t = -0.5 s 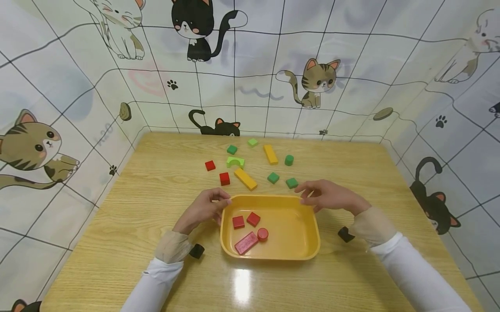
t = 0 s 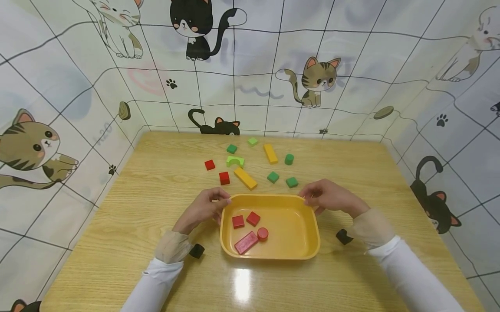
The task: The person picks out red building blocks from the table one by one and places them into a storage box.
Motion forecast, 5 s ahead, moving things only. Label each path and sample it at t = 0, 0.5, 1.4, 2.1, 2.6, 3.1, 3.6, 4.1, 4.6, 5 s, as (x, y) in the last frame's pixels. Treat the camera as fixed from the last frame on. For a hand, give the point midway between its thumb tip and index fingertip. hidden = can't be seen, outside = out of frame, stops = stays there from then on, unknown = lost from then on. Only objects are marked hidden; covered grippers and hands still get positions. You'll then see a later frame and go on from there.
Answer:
flat red square block: (209, 164) (209, 164) (209, 164) (209, 164) (212, 165) (212, 165) (209, 159) (220, 154) (248, 163) (268, 178)
left hand: (233, 202) (234, 201) (221, 161) (221, 160) (217, 167) (215, 169) (213, 162) (225, 157) (255, 168) (275, 184)

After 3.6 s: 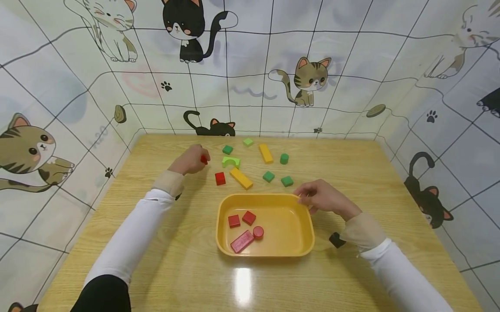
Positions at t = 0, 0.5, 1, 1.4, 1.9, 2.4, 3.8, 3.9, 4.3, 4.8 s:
flat red square block: (204, 159) (214, 154) (241, 163) (260, 178) (274, 204) (276, 216) (271, 216) stops
left hand: (209, 163) (219, 158) (248, 168) (268, 183) (280, 209) (278, 222) (293, 219) (295, 216) (289, 197) (265, 163)

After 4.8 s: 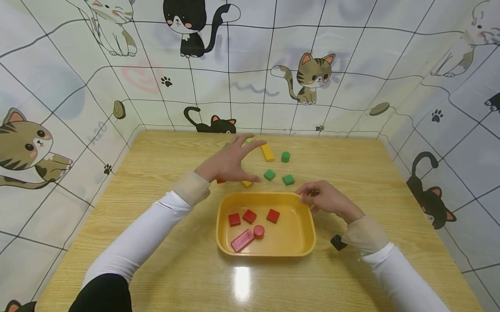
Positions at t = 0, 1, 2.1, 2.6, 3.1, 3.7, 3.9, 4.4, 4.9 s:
red cube block: (220, 180) (220, 180) (222, 176) (221, 175) (225, 166) (254, 176) (264, 184) (286, 208) (295, 234)
left hand: (267, 161) (232, 170) (227, 180) (226, 180) (233, 170) (261, 181) (270, 189) (290, 214) (295, 236)

